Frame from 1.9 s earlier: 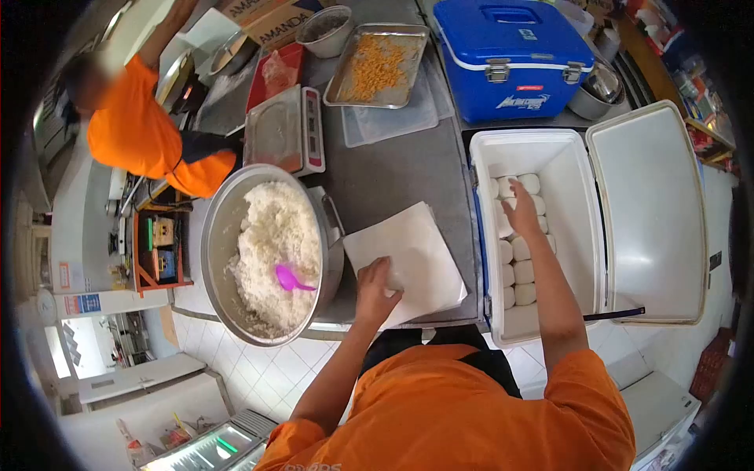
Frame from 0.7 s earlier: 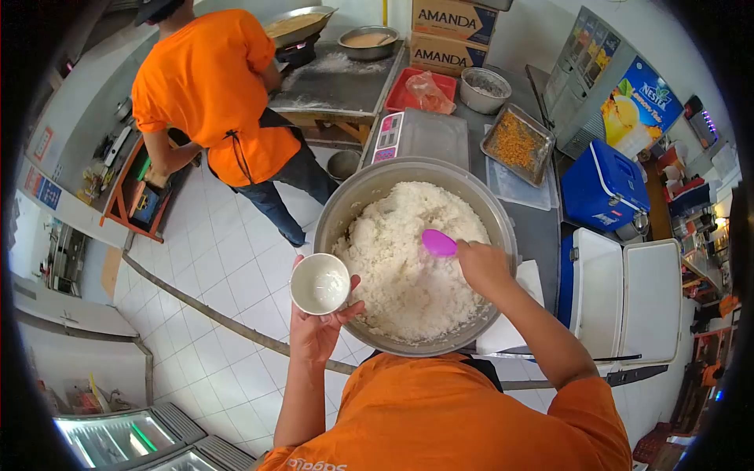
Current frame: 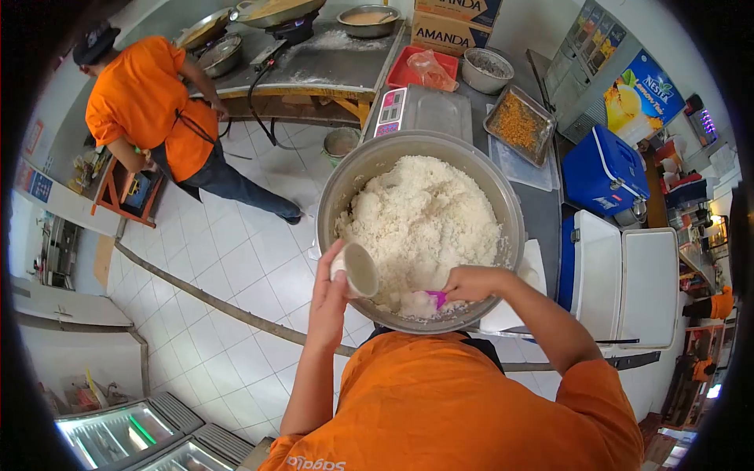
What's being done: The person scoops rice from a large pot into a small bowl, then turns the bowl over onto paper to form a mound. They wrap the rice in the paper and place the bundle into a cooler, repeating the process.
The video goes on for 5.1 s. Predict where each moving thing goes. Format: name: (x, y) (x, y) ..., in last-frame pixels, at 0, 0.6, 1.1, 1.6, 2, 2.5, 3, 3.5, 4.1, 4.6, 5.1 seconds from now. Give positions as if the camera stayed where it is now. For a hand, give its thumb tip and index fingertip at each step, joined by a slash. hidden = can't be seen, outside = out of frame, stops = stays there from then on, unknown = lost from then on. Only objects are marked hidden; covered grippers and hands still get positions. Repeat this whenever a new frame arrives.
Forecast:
purple plastic rice spoon: (438, 297) (429, 223) (380, 262) (427, 276) (425, 301) (397, 255) (392, 250) (388, 234) (429, 264) stops
small white bowl: (355, 271) (383, 253) (290, 263) (307, 278) (334, 271) (388, 258) (378, 249) (372, 255) (477, 239) (526, 218) (526, 219)
left hand: (342, 270)/(341, 245) (364, 248)/(387, 231) (258, 267)/(279, 244) (276, 280)/(292, 255) (300, 264)/(317, 243) (369, 242)/(395, 239) (366, 254)/(369, 231) (366, 256)/(366, 234) (464, 267)/(455, 246) (520, 320)/(521, 308) (498, 314)/(504, 303)
right hand: (449, 297)/(451, 298) (455, 246)/(449, 234) (402, 270)/(404, 270) (445, 280)/(447, 278) (445, 303)/(448, 301) (424, 289)/(421, 261) (406, 277)/(400, 257) (407, 264)/(392, 251) (484, 274)/(534, 205) (532, 226)/(558, 206) (540, 317)/(544, 304)

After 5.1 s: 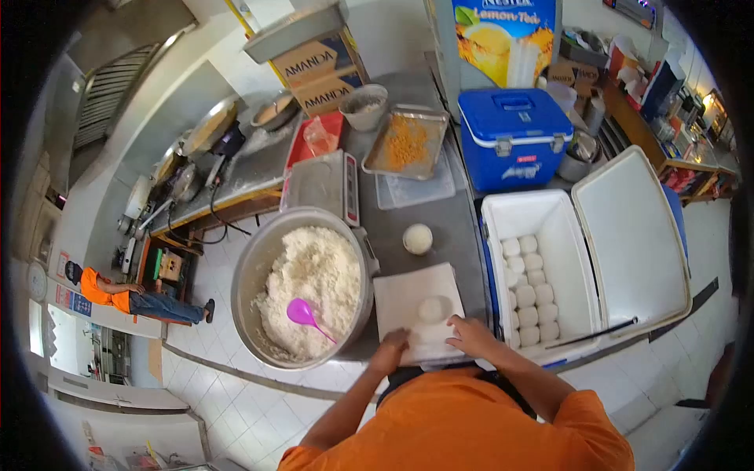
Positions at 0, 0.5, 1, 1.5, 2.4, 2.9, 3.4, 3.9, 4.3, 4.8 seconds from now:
rice portion in white paper: (432, 310) (433, 309) (442, 316) (442, 315) (431, 318) (440, 311) (439, 308) (431, 304) (446, 314) (541, 276)
left hand: (404, 345)/(409, 333) (403, 330)/(400, 327) (441, 339)/(434, 312) (448, 337)/(443, 308) (420, 336)/(398, 311) (414, 322)/(415, 313) (415, 314)/(415, 314) (418, 305)/(410, 301) (423, 333)/(414, 305) (407, 347)/(406, 336)
right hand: (448, 340)/(452, 325) (454, 317)/(451, 311) (448, 315)/(450, 321) (443, 293)/(439, 282) (430, 344)/(431, 316) (448, 314)/(449, 309) (445, 313)/(448, 312) (424, 311)/(424, 301) (459, 325)/(448, 309) (557, 246)/(536, 255)

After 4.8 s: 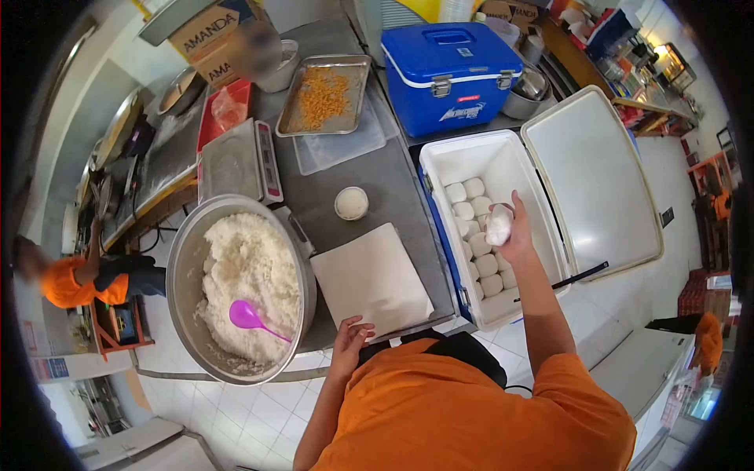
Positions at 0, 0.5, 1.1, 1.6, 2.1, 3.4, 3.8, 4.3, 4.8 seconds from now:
purple plastic rice spoon: (251, 318) (251, 318) (251, 318) (251, 318) (251, 318) (229, 265) (237, 335) (251, 348) (185, 332)
small white bowl: (351, 204) (351, 204) (351, 204) (367, 286) (365, 312) (172, 372) (175, 370) (180, 374) (178, 353)
rice portion in white paper: (500, 226) (475, 222) (459, 231) (463, 211) (463, 213) hidden hidden hidden hidden
left hand: (365, 331)/(361, 317) (372, 242)/(339, 228) (371, 209)/(316, 198) (382, 297)/(353, 264) (376, 324)/(357, 288) (158, 384)/(160, 363) (159, 378)/(162, 361) (170, 381)/(168, 366) (159, 353)/(165, 338)
right hand: (517, 195)/(492, 206) (467, 215)/(470, 209) (448, 229)/(444, 224) (448, 232)/(452, 223) (455, 235)/(455, 225) (227, 282)/(234, 275) (234, 352)/(241, 343) (240, 356)/(249, 353) (175, 347)/(179, 340)

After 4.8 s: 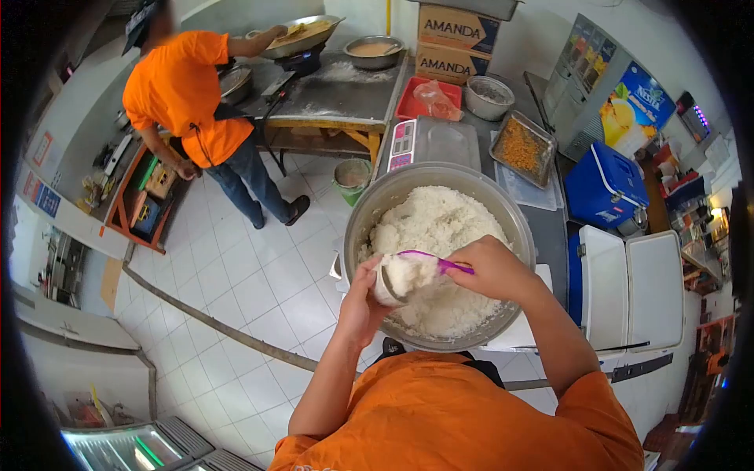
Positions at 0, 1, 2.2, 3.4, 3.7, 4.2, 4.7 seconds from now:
purple plastic rice spoon: (436, 263) (419, 323) (413, 280) (407, 288) (430, 262) (441, 285) (441, 285)
small white bowl: (390, 283) (351, 290) (402, 278) (403, 288) (401, 278) (417, 277) (551, 240)
left hand: (372, 269)/(385, 256) (325, 277)/(367, 269) (395, 280)/(396, 257) (395, 277)/(402, 263) (391, 277)/(398, 258) (395, 279)/(422, 257) (560, 350)/(558, 347)
right hand: (453, 270)/(450, 267) (445, 318)/(443, 316) (432, 301)/(421, 294) (436, 322)/(431, 288) (454, 298)/(447, 271) (427, 312)/(459, 236) (549, 248)/(582, 222)

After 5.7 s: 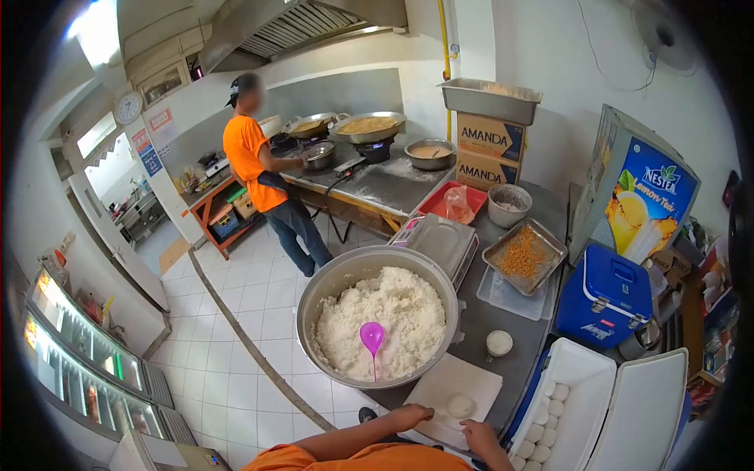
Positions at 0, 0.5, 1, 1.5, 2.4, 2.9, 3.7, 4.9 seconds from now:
rice portion in white paper: (459, 406) (458, 406) (460, 428) (468, 411) (451, 413) (462, 404) (473, 398) (537, 416)
left hand: (424, 420)/(427, 418) (423, 422)/(435, 413) (448, 437)/(460, 412) (453, 433)/(465, 408) (439, 406)/(430, 382) (444, 399)/(451, 393) (476, 386)/(475, 386) (512, 355)/(493, 320)
right hand: (464, 431)/(462, 425) (461, 429)/(466, 423) (473, 423)/(472, 429) (485, 404)/(485, 392) (449, 425)/(464, 409) (476, 416)/(479, 415) (482, 398)/(485, 400) (540, 423)/(545, 407)

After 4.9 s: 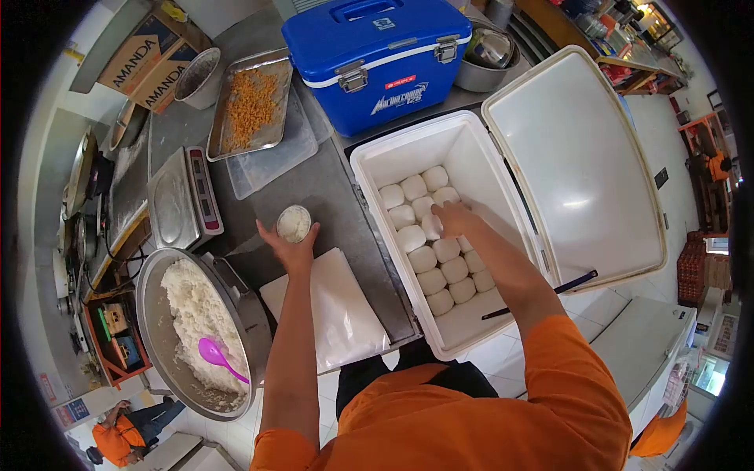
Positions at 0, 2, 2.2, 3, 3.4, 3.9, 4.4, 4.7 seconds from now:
purple plastic rice spoon: (217, 356) hidden (162, 325) (174, 347) (148, 312) (189, 378) (193, 325) (199, 372)
small white bowl: (293, 224) hidden hidden (195, 404) stops
right hand: (442, 236)/(431, 212) (179, 336)/(186, 324) (167, 321)/(170, 314) (184, 350)/(184, 343) (161, 318)/(165, 310) (192, 379)/(194, 371) (198, 328)/(205, 325) (202, 378)/(209, 374)

